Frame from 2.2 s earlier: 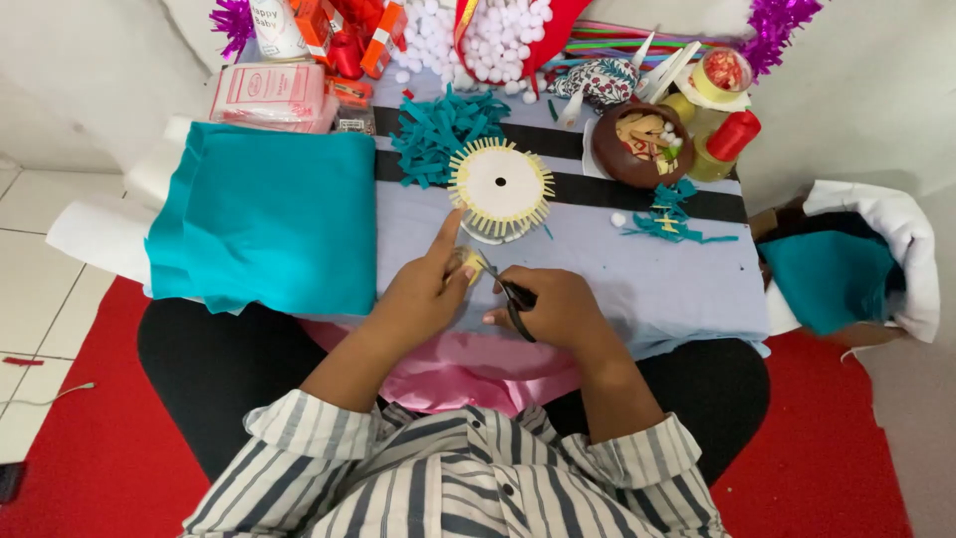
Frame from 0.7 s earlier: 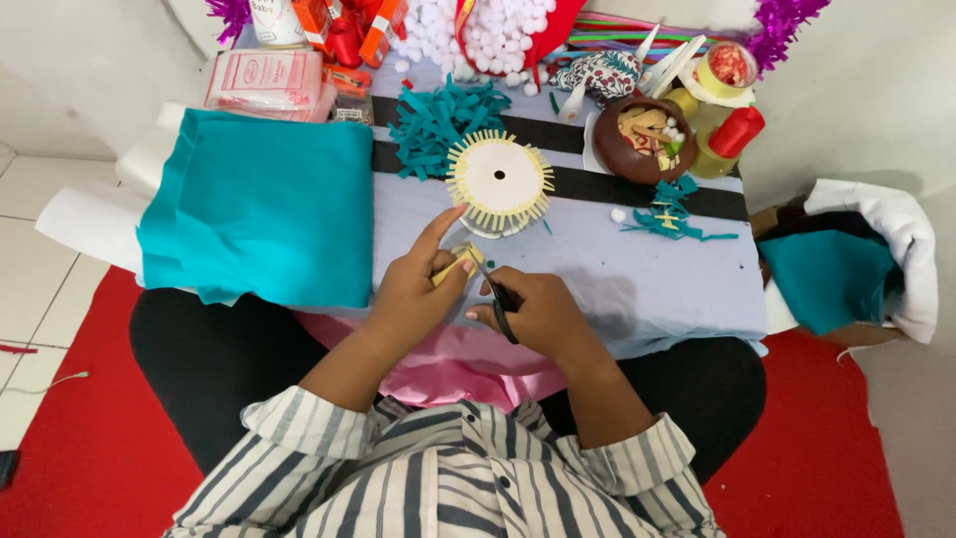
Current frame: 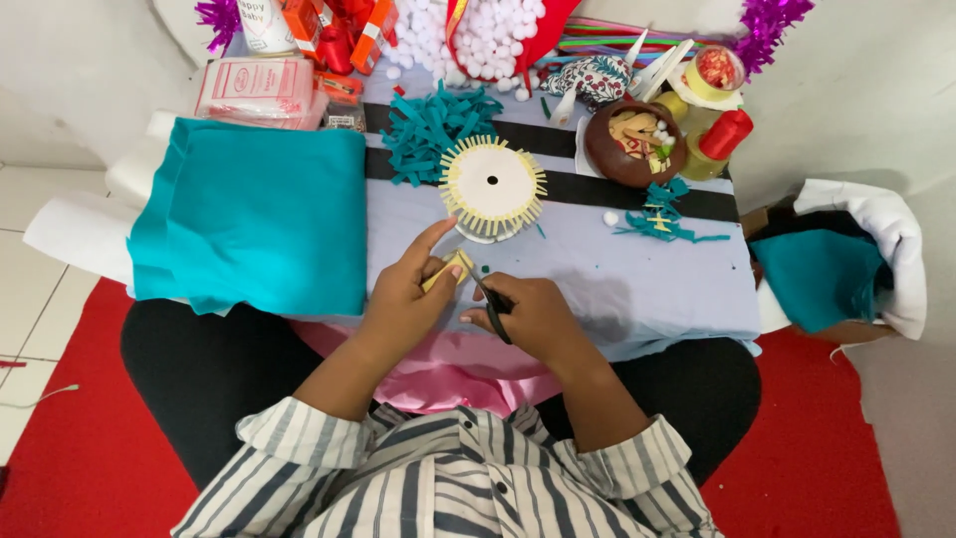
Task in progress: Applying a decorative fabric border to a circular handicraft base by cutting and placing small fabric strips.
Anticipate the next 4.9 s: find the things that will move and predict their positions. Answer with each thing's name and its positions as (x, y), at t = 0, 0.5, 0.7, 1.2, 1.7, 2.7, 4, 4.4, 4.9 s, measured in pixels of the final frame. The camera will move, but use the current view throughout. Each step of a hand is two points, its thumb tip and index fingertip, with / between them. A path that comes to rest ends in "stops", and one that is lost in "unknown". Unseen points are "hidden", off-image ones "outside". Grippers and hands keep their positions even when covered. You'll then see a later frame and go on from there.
roll of yellow tape: (448, 271) (440, 265) (422, 252) (422, 246) (427, 249) (431, 265) (430, 263) (419, 266) (434, 265)
black-handled scissors: (488, 297) (493, 284) (495, 293) (488, 306) (527, 276) (529, 115) (527, 126) (559, 253) (494, 292)
left hand: (448, 274)/(452, 223) (441, 264)/(458, 246) (443, 259)/(454, 247) (450, 279)/(455, 275) (451, 275)/(461, 264) (435, 310)/(459, 286) (439, 305)/(458, 290) (427, 281)/(418, 225) (451, 280)/(445, 227)
right hand: (468, 318)/(480, 303) (472, 300)/(481, 279) (472, 309)/(483, 280) (476, 323)/(475, 291) (486, 285)/(503, 261) (529, 149)/(516, 132) (531, 151)/(519, 130) (522, 273)/(534, 242) (473, 314)/(487, 289)

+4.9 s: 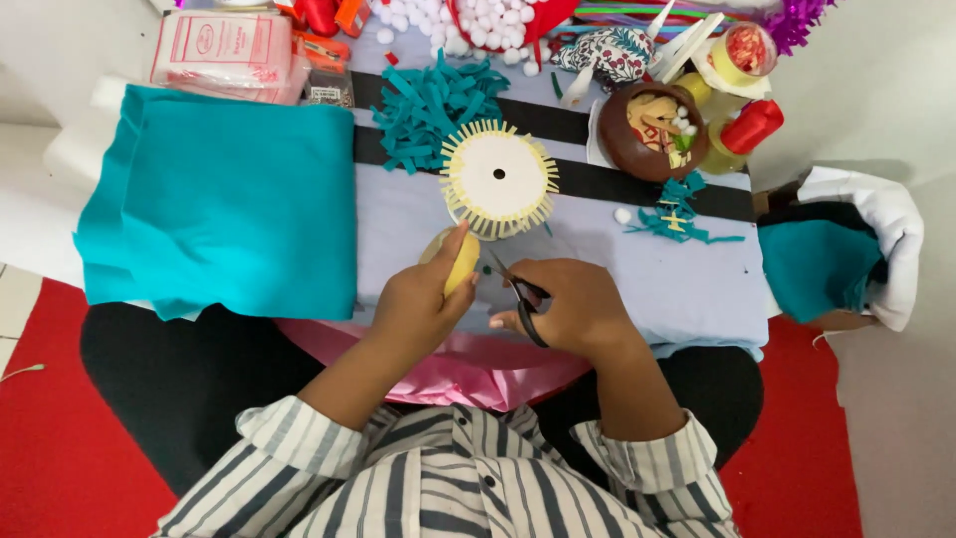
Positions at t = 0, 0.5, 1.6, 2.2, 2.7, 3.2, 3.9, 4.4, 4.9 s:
roll of yellow tape: (454, 262) (452, 272) (458, 273) (457, 274) (416, 254) (423, 264) (439, 265) stops
black-handled scissors: (518, 291) (503, 302) (498, 298) (500, 293) (500, 301) (486, 315) (521, 274) (580, 120) (555, 110)
left hand: (473, 280)/(466, 220) (467, 282)/(462, 238) (467, 280)/(459, 244) (464, 281)/(459, 244) (441, 265)/(413, 200) (439, 282)/(426, 211) (464, 281)/(433, 214) (446, 278)/(436, 223) (436, 269)/(439, 234)
right hand: (496, 317)/(510, 287) (485, 323)/(496, 297) (477, 312)/(486, 296) (482, 301)/(496, 290) (480, 326)/(492, 293) (473, 346)/(477, 313) (479, 278)/(500, 257) (550, 151)/(557, 104) (544, 146)/(535, 99)

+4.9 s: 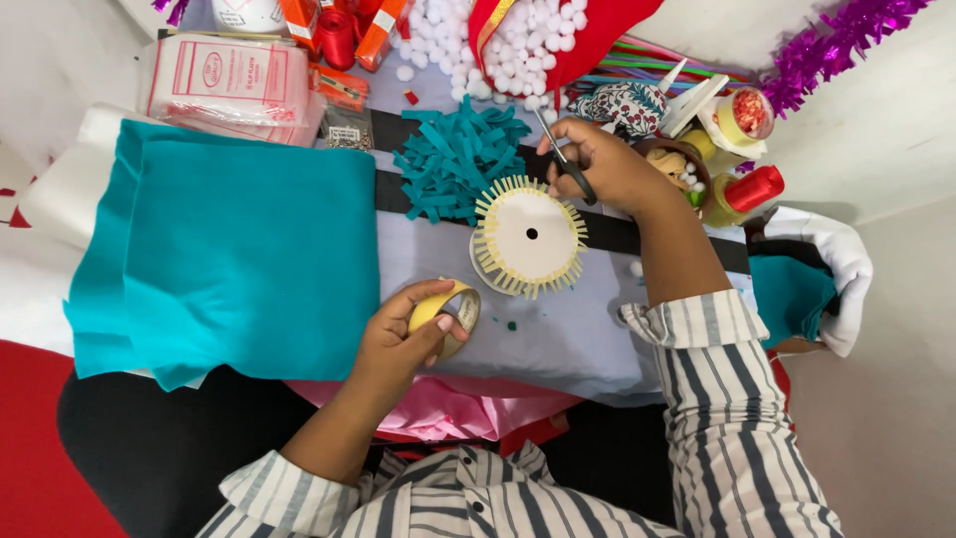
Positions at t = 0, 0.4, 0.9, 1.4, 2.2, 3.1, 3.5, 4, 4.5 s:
roll of yellow tape: (445, 317) (445, 319) (444, 317) (457, 321) (478, 331) (477, 332) (474, 331) (468, 330) (477, 333)
black-handled scissors: (562, 160) (558, 162) (625, 168) (588, 353) (517, 356) (519, 355) (523, 357) (520, 358) (515, 355)
left hand: (448, 321)/(450, 283) (446, 323)/(450, 288) (444, 323)/(449, 288) (465, 337)/(449, 265) (490, 349)/(496, 305) (488, 350)/(493, 302) (489, 351)/(493, 299) (477, 345)/(463, 275) (484, 354)/(459, 270)
right hand: (550, 194)/(542, 147) (544, 199)/(538, 153) (589, 180)/(600, 145) (552, 356)/(566, 327) (501, 371)/(512, 353) (504, 365)/(513, 345) (500, 371)/(508, 343) (505, 377)/(516, 346) (506, 371)/(513, 335)

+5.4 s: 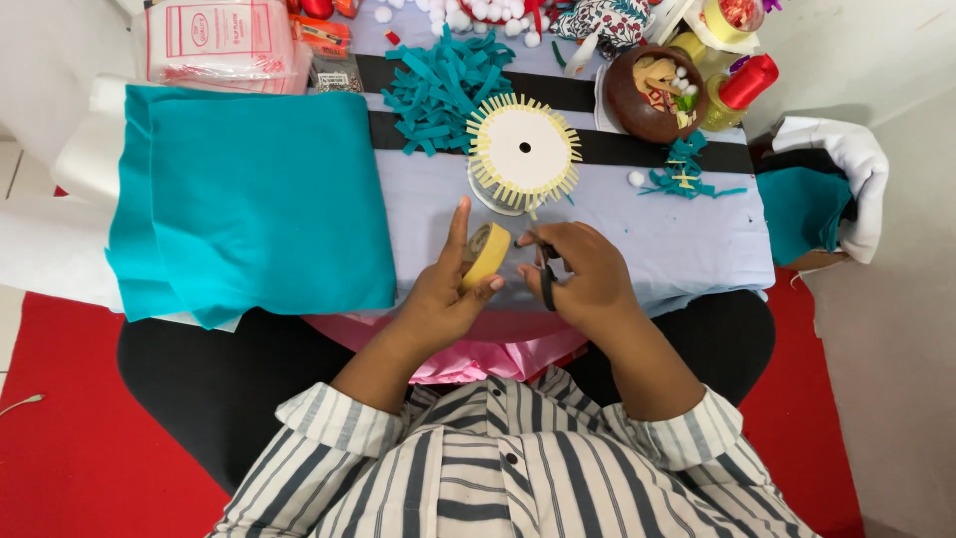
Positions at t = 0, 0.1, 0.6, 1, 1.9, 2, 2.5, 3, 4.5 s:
roll of yellow tape: (484, 256) (484, 256) (489, 260) (488, 260) (489, 260) (489, 260) (487, 259) (487, 261) (234, 171)
black-handled scissors: (542, 265) (531, 266) (528, 258) (531, 265) (520, 270) (520, 271) (521, 270) (523, 270) (552, 248)
left hand: (495, 278)/(463, 198) (498, 276)/(463, 198) (508, 285)/(479, 203) (504, 286)/(478, 207) (505, 281)/(476, 202) (505, 279)/(474, 201) (502, 279)/(471, 200) (503, 279)/(470, 200) (442, 172)/(461, 97)
right hand: (514, 268)/(521, 241) (530, 274)/(521, 245) (506, 255)/(511, 235) (505, 257)/(517, 244) (518, 283)/(527, 265) (518, 283)/(526, 266) (547, 282)/(522, 260) (552, 279)/(521, 256) (526, 262)/(530, 215)

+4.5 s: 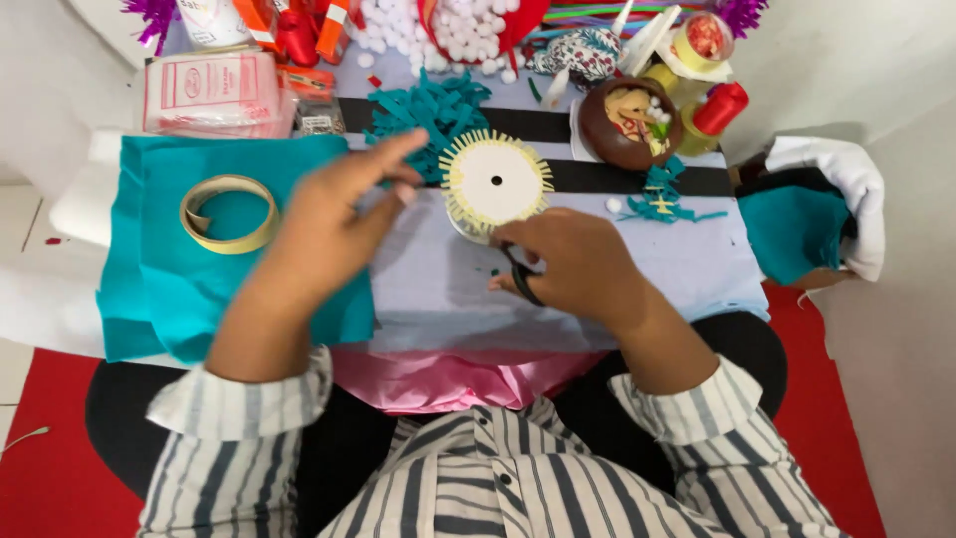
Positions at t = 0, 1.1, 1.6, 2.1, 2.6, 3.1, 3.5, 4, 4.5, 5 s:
black-handled scissors: (517, 271) (498, 288) (493, 301) (490, 313) (593, 266) (589, 226) stops
white spool fringed with yellow strips: (496, 184) (496, 184) (496, 184) (496, 184) (496, 184) (496, 184) (486, 181) (490, 181) (542, 150) (538, 154)
left hand: (408, 203)/(419, 135) (455, 263)/(468, 204) (456, 272)/(470, 209) (451, 284)/(471, 220) (410, 209)/(388, 150) (376, 190)/(361, 145) (381, 190)/(363, 139) (386, 194)/(371, 140) (392, 200)/(379, 148) (397, 204)/(388, 158)
right hand: (496, 285)/(498, 240) (482, 296)/(490, 269) (484, 326)/(485, 293) (485, 337)/(481, 304) (580, 287)/(583, 239) (587, 246)/(610, 178) (457, 242)/(521, 172) (473, 218)/(528, 171) (554, 208)/(594, 156) (588, 176)/(587, 178)

